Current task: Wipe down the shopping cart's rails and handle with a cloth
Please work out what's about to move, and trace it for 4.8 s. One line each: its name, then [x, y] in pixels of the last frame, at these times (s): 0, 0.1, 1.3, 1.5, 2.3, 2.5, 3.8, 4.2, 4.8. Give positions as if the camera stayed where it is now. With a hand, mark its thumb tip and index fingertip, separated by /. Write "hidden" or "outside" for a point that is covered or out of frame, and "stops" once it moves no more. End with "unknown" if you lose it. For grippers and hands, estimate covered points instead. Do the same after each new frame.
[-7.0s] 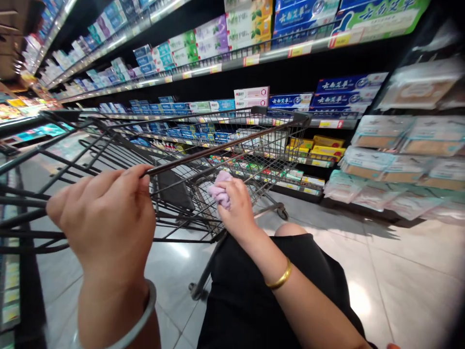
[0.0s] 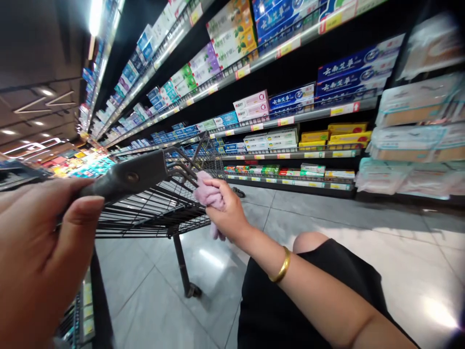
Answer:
dark metal shopping cart: hidden hidden hidden [190, 187] [202, 191] [208, 187] [188, 185] [177, 194] [167, 224]
light purple cloth: [208, 196] [208, 195] [240, 212] [229, 196] [258, 140] [237, 141] [267, 119] [241, 121] [239, 122]
right hand: [212, 206]/[207, 184] [211, 207]/[205, 184] [238, 196]/[241, 194] [232, 185]/[235, 178] [253, 151]/[263, 122] [238, 156]/[236, 133] [274, 120]/[272, 103] [235, 106]/[221, 97] [210, 107]/[210, 109]

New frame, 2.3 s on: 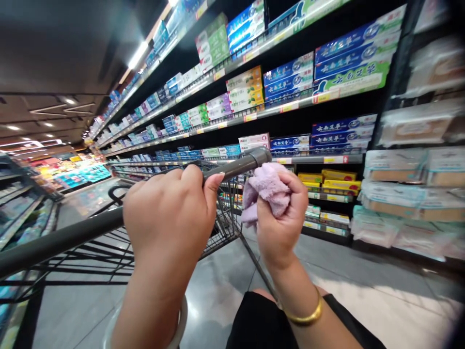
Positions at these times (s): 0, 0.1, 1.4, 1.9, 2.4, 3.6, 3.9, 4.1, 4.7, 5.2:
dark metal shopping cart: [207, 233] [214, 230] [196, 226] [182, 234] [163, 268] [123, 286] [118, 289] [126, 301] [136, 303] [141, 302]
light purple cloth: [266, 190] [247, 189] [274, 171] [251, 170] [249, 168] [233, 201] [241, 186] [244, 185] [199, 220] [209, 215]
left hand: [216, 178]/[195, 194] [219, 176]/[200, 190] [182, 186]/[176, 162] [174, 191]/[157, 213] [181, 183]/[173, 201] [174, 182]/[181, 194] [176, 189]/[182, 192] [127, 208]/[133, 223] [112, 210]/[133, 222] [126, 206]/[146, 216]
right hand: [259, 197]/[272, 177] [246, 201]/[248, 184] [280, 172]/[279, 160] [248, 158]/[237, 149] [225, 152]/[225, 153] [203, 164]/[205, 164] [213, 156]/[218, 159] [214, 154]/[220, 158] [156, 180]/[171, 187] [167, 175]/[178, 174]

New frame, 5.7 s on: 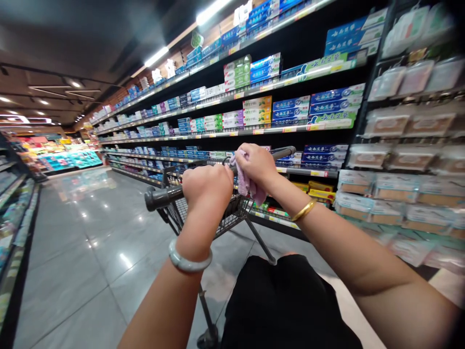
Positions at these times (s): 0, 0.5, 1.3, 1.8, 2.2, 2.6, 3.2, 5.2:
dark metal shopping cart: [218, 213] [218, 214] [217, 212] [215, 210] [219, 210] [236, 214] [239, 202] hidden
light purple cloth: [247, 182] [240, 185] [244, 184] [255, 180] [242, 184] [247, 173] [234, 175] [233, 195]
left hand: [225, 167]/[217, 179] [225, 169]/[218, 180] [226, 171]/[220, 180] [194, 177]/[178, 198] [204, 173]/[198, 194] [234, 173]/[228, 186] unknown
right hand: [236, 156]/[236, 160] [233, 160]/[231, 159] [231, 160]/[231, 161] [239, 156]/[239, 161] [234, 161]/[233, 163] [249, 164]/[243, 160] [239, 186]/[237, 177] [237, 186]/[234, 178]

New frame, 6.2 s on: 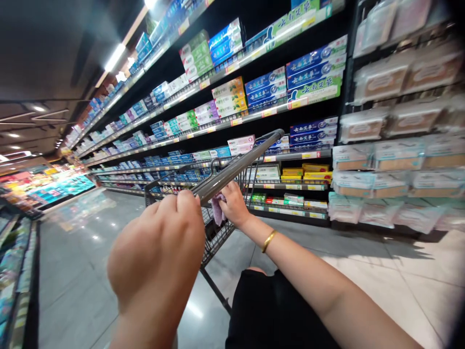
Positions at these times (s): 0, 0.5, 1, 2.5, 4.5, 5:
dark metal shopping cart: [211, 218] [195, 222] [185, 226] [192, 209] [166, 214] [163, 219]
light purple cloth: [217, 208] [204, 208] [214, 213] [231, 199] hidden [190, 251]
left hand: [192, 211]/[189, 222] [171, 207]/[165, 225] [188, 191]/[184, 207] [186, 197]/[181, 213] [150, 238]/[161, 216] [140, 227]/[157, 220]
right hand: [220, 197]/[213, 194] [203, 202]/[197, 201] [209, 203]/[204, 204] [235, 189]/[229, 187] unknown

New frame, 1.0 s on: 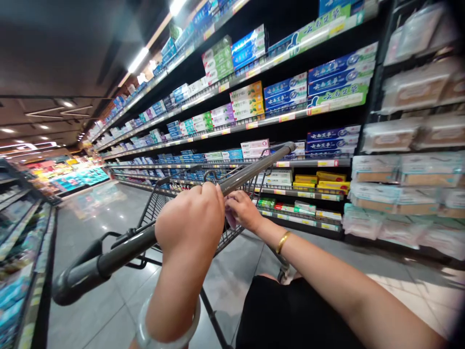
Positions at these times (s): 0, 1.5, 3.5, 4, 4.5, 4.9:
dark metal shopping cart: [211, 223] [218, 207] [201, 210] [198, 214] [183, 226] [188, 232]
light purple cloth: [230, 213] [247, 200] hidden [210, 249] [233, 201] [211, 215]
left hand: [216, 188]/[208, 204] [214, 194]/[207, 210] [186, 231]/[194, 211] [178, 220]/[191, 215] [191, 225]/[201, 196] [162, 206]/[188, 213]
right hand: [226, 203]/[221, 203] [251, 190]/[245, 188] unknown

